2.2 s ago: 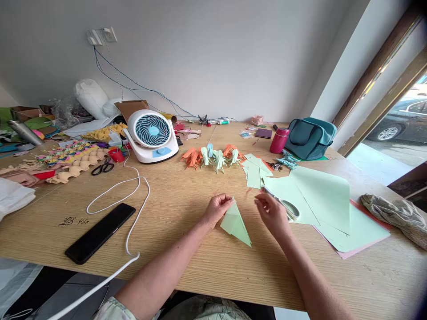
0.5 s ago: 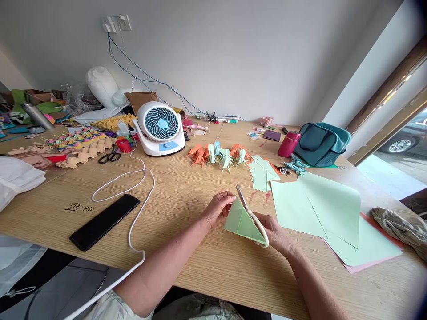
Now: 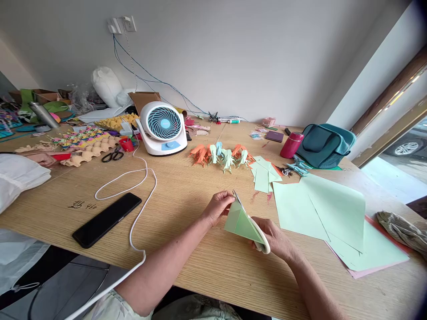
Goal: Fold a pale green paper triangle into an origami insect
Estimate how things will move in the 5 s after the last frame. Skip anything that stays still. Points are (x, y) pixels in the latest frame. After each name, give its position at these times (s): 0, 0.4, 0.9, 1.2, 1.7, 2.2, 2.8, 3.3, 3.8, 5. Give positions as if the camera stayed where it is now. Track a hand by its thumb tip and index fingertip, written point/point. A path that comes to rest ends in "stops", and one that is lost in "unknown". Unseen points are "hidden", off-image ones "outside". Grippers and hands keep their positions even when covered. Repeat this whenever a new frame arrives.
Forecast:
pale green folded paper triangle: (241, 223) (241, 223) (240, 223) (240, 223) (239, 222) (240, 223) (239, 221) (237, 222) (235, 223) (236, 211)
scissors with pale green and white handles: (254, 225) (253, 225) (254, 224) (254, 225) (253, 225) (253, 224) (278, 204) (290, 201) (302, 212) (307, 218)
left hand: (237, 199)/(232, 202) (238, 199)/(232, 202) (237, 199)/(232, 202) (235, 198)/(231, 202) (235, 198)/(230, 202) (235, 198)/(230, 202) (233, 196)/(228, 200) (237, 195)/(233, 199) (236, 196)/(236, 199) (226, 188)/(224, 194)
right hand: (249, 231)/(252, 238) (247, 228)/(252, 237) (246, 229)/(251, 237) (247, 231)/(251, 238) (247, 230)/(254, 237) (247, 228)/(255, 237) (277, 208)/(281, 214) (287, 207)/(292, 211) (297, 212)/(306, 218) (247, 217)/(249, 229)

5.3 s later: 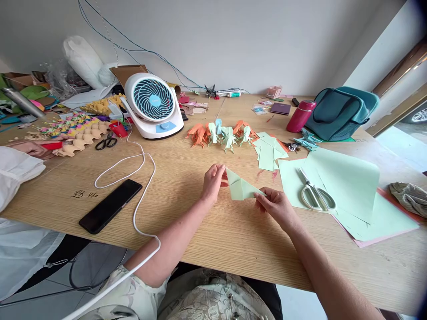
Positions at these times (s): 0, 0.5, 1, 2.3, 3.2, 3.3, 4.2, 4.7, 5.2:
pale green folded paper triangle: (240, 188) (244, 182) (249, 204) (251, 198) (249, 205) (249, 208) (241, 215) stops
left hand: (226, 165)/(226, 170) (243, 178)/(239, 182) (251, 193)/(238, 198) (244, 185)/(246, 186) (241, 187)/(246, 190) (240, 188)/(246, 191) (235, 192)/(244, 194) stops
right hand: (253, 192)/(258, 202) (252, 192)/(255, 201) (251, 194)/(253, 199) (255, 190)/(254, 189) (257, 189)/(253, 184) (254, 192)/(249, 188) (245, 205)/(246, 207) (247, 210)/(245, 210) (245, 213)/(249, 216)

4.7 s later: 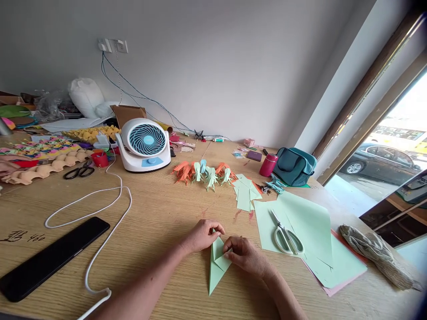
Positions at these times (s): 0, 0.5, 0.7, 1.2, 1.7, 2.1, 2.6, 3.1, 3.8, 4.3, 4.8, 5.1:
pale green folded paper triangle: (218, 262) (220, 264) (222, 264) (227, 256) (231, 264) (233, 264) (235, 266) (235, 262) (224, 263) (223, 271) (224, 268) (224, 265)
left hand: (219, 234)/(224, 235) (218, 234)/(225, 236) (219, 232)/(224, 235) (213, 233)/(221, 237) (232, 269)/(230, 255) (232, 269)/(232, 255) (233, 258)/(232, 256) (233, 255)/(231, 252) (220, 256)/(219, 255) (219, 263)/(220, 256) (221, 265)/(221, 254) (223, 259)/(221, 254)
right hand: (226, 256)/(225, 256) (225, 259)/(229, 263) (226, 257)/(230, 260) (231, 246)/(235, 252) (232, 244)/(235, 251) (235, 241)/(240, 250) (237, 242)/(243, 251) (236, 239)/(238, 244) (231, 245)/(230, 250) (226, 263)/(222, 258) (233, 261)/(231, 254) (230, 268)/(230, 255)

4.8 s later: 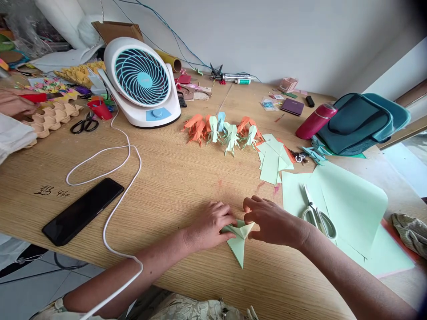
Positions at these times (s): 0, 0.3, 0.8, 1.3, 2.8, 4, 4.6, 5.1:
left hand: (236, 238)/(236, 228) (238, 234)/(236, 228) (232, 233)/(230, 230) (223, 225)/(221, 227) (217, 223)/(214, 227) (213, 219)/(213, 223) (223, 239)/(232, 233) (225, 245)/(233, 238)
right hand: (249, 237)/(247, 230) (245, 244)/(246, 231) (239, 237)/(240, 235) (238, 231)/(244, 232) (239, 224)/(244, 229) (240, 221)/(245, 226) stops

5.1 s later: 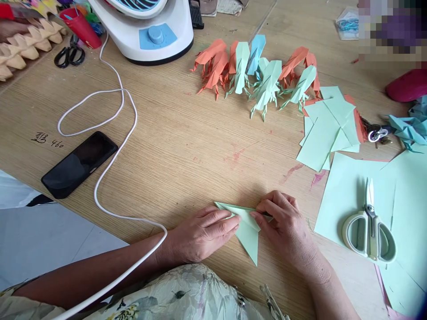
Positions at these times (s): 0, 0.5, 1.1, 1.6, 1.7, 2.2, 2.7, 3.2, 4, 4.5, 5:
left hand: (227, 237)/(239, 230) (227, 241)/(238, 229) (222, 239)/(235, 226) (217, 232)/(226, 212) (216, 232)/(224, 211) (215, 228)/(221, 209) (220, 229)/(223, 200) stops
right hand: (254, 211)/(257, 217) (253, 209)/(257, 215) (252, 211)/(256, 215) (254, 212)/(257, 216) (252, 214)/(254, 214) (242, 220)/(238, 204) (242, 219)/(237, 203) (241, 219)/(237, 203) (246, 209)/(248, 216) (247, 209)/(248, 215) (250, 208)/(243, 207)

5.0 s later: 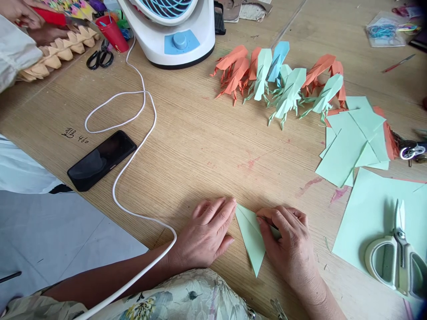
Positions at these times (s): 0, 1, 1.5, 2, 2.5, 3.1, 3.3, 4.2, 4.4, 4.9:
pale green folded paper triangle: (252, 235) (253, 236) (253, 235) (254, 235) (255, 234) (255, 234) (256, 235) (260, 229) stops
left hand: (233, 237)/(236, 206) (234, 240)/(237, 207) (235, 241)/(237, 208) (236, 242)/(242, 209) (236, 244)/(246, 212) (234, 243)/(244, 210) (235, 243)/(244, 211) (241, 257)/(248, 216) stops
right hand: (263, 219)/(256, 217) (265, 218)/(261, 225) (265, 218)/(258, 223) (267, 219)/(264, 218) (267, 217)/(265, 220) (268, 217)/(264, 220) (267, 217)/(265, 220) (258, 267)/(248, 245) (253, 267)/(248, 242) (251, 264)/(251, 238)

